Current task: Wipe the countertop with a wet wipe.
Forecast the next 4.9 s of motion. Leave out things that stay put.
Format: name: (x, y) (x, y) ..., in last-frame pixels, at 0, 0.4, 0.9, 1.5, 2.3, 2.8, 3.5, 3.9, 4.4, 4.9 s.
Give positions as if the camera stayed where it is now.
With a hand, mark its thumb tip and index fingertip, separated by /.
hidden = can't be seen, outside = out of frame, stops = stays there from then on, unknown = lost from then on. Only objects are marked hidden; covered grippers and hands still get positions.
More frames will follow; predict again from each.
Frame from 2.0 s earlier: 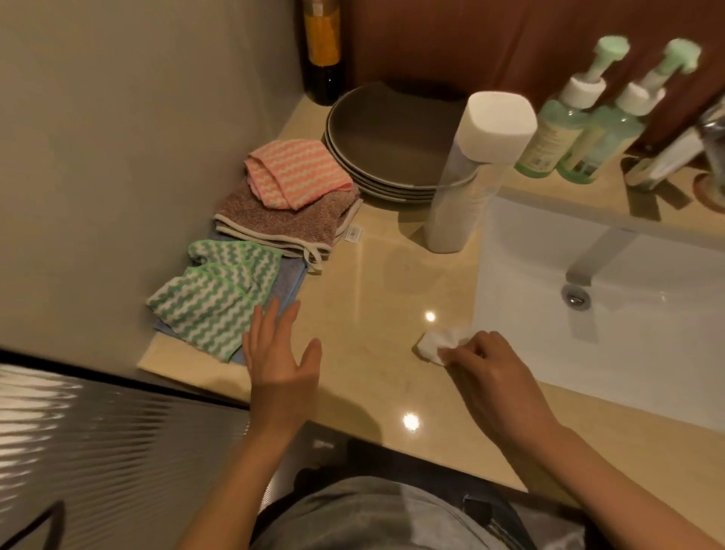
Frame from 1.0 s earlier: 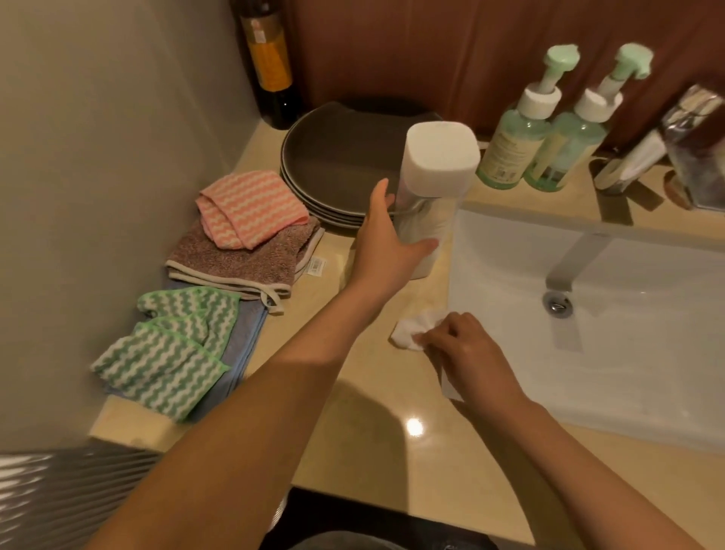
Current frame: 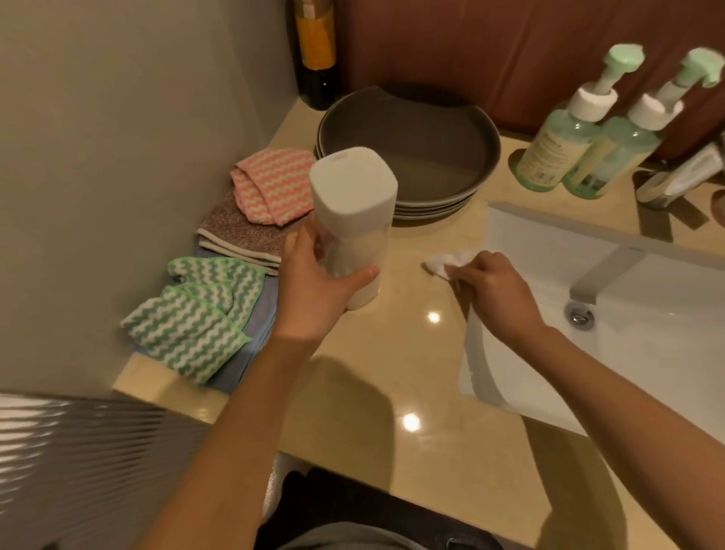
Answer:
small white wet wipe: (446, 263) (381, 255) (405, 306) (351, 237) (437, 294) (396, 353) (361, 310) (287, 333) (383, 376) (261, 379)
tall clear bottle with white cap: (353, 227) (318, 228) (294, 222) (281, 231) (340, 217) (368, 207) stops
left hand: (375, 267)/(337, 218) (345, 267)/(304, 228) (325, 259)/(282, 222) (315, 267)/(273, 235) (364, 254)/(331, 217) (385, 242)/(360, 204) (254, 345)/(251, 324) (244, 411)/(245, 356) (251, 414)/(238, 356) (200, 407)/(237, 354)
right hand: (456, 288)/(446, 270) (388, 276)/(387, 264) (421, 324)/(410, 312) (360, 256)/(346, 242) (461, 318)/(440, 304) (407, 375)/(391, 364) (373, 340)/(360, 319) (303, 378)/(284, 351) (385, 406)/(377, 384) (269, 427)/(263, 387)

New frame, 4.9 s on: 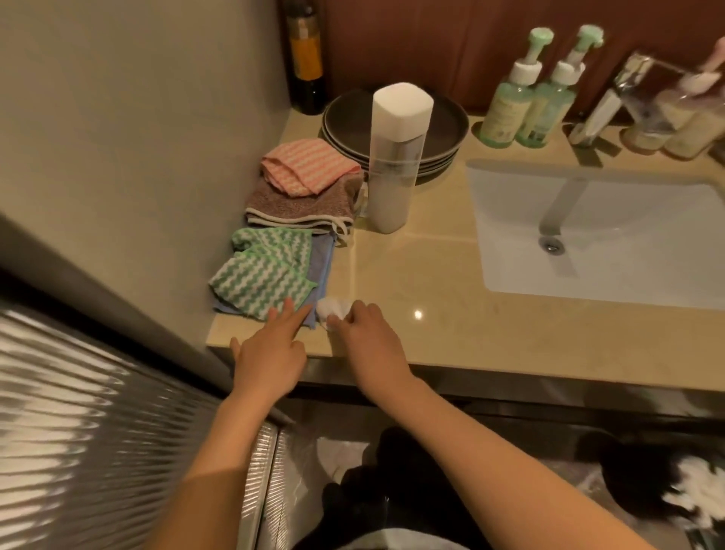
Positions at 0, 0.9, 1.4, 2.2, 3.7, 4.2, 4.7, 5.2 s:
small white wet wipe: (333, 308) (525, 349) (506, 283) (672, 329) outside outside outside outside
left hand: (289, 339)/(308, 294) (415, 334)/(417, 297) (440, 337)/(443, 301) (568, 312)/(569, 282) outside outside outside outside
right hand: (349, 344)/(335, 317) (533, 382)/(518, 353) (511, 295)/(510, 293) (682, 368)/(672, 337) outside outside outside outside

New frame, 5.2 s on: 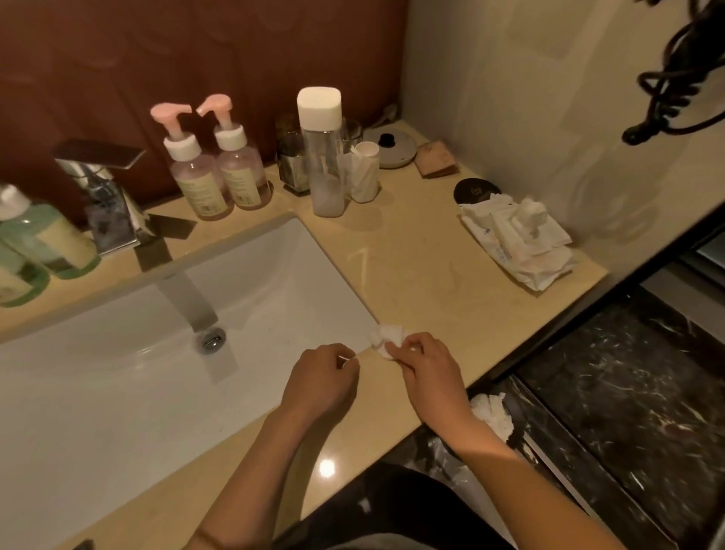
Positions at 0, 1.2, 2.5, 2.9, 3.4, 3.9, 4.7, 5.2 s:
small white wet wipe: (387, 340) (357, 269) (379, 269) (461, 249) (417, 340) (511, 297) (374, 396) (445, 430)
left hand: (353, 353)/(356, 352) (351, 329)/(357, 329) (388, 331)/(386, 326) (391, 344)/(386, 325) (377, 358)/(387, 340) (373, 364)/(376, 339) (356, 419)/(357, 369) (434, 467)/(436, 402)
right hand: (403, 373)/(383, 352) (381, 279)/(359, 273) (424, 291)/(378, 270) (486, 280)/(462, 250) (448, 372)/(414, 340) (533, 334)/(511, 302) (402, 441)/(369, 397) (465, 451)/(438, 436)

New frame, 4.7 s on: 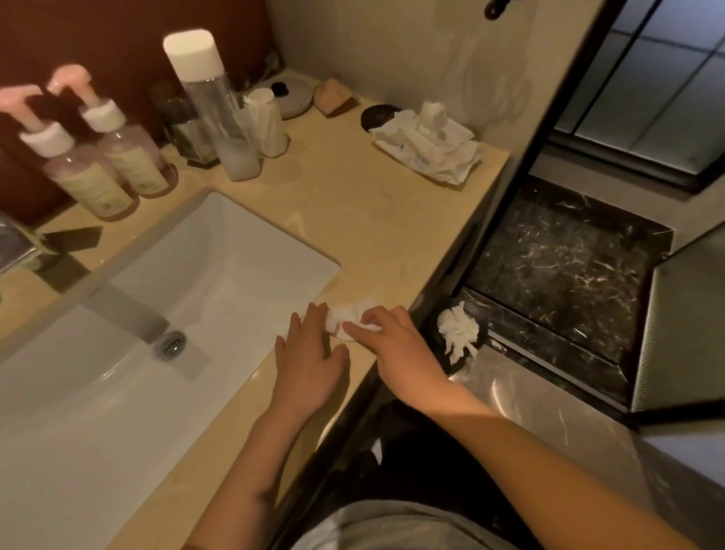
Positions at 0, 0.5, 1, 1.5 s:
small white wet wipe: (350, 320) (419, 321) (528, 275) (523, 270)
left hand: (340, 341)/(326, 300) (419, 350)/(404, 300) (513, 292)/(501, 279) (515, 252)/(517, 252)
right hand: (387, 347)/(345, 322) (441, 330)/(415, 328) (535, 282)/(527, 263) (532, 254)/(515, 265)

